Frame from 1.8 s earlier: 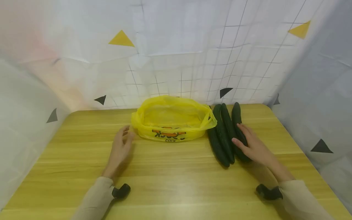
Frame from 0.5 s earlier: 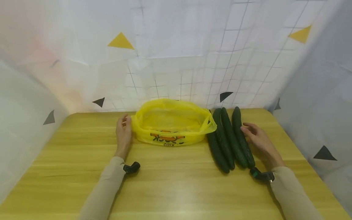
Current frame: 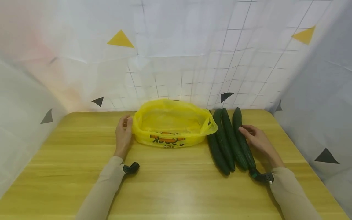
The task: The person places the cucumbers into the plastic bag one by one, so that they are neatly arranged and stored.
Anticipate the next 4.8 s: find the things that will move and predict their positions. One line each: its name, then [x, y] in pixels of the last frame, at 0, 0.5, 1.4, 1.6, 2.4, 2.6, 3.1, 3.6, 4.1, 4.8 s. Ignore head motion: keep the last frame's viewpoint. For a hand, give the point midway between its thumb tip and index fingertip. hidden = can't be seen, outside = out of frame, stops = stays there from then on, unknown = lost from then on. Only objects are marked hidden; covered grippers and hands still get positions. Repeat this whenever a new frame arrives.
dark green cucumber: [241, 139] [242, 139] [246, 137] [246, 136] [252, 127] [255, 125] [251, 119] [245, 114] [242, 107] [237, 99]

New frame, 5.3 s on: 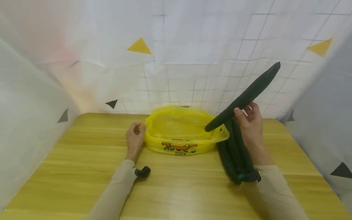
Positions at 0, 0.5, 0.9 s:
dark green cucumber: [242, 101] [225, 99] hidden
right hand: [242, 106] [224, 109] unknown

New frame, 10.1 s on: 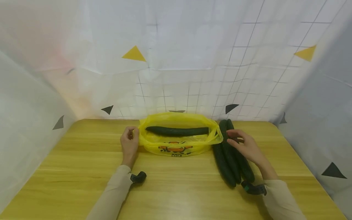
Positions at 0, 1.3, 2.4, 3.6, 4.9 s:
dark green cucumber: [239, 155] [248, 152] [250, 153] [255, 144] [259, 113]
right hand: [231, 136] [244, 141] [244, 141] [252, 134] [254, 115]

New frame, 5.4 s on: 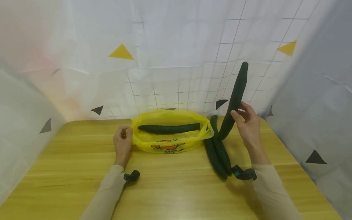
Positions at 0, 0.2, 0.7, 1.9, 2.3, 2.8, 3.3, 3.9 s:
dark green cucumber: [235, 103] [234, 101] [228, 97] [206, 99] [199, 104] [195, 107] [191, 111] [184, 116]
right hand: [238, 106] [236, 106] [230, 104] [209, 107] [204, 111] [201, 113] [198, 115] [190, 118]

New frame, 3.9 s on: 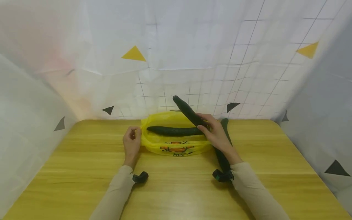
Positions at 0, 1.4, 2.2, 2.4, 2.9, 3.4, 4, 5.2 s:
dark green cucumber: [194, 119] [179, 131] [178, 133] [178, 136] [178, 138] [179, 140] hidden [179, 140]
right hand: [201, 121] [187, 131] [185, 134] [185, 136] [186, 138] [186, 139] unknown

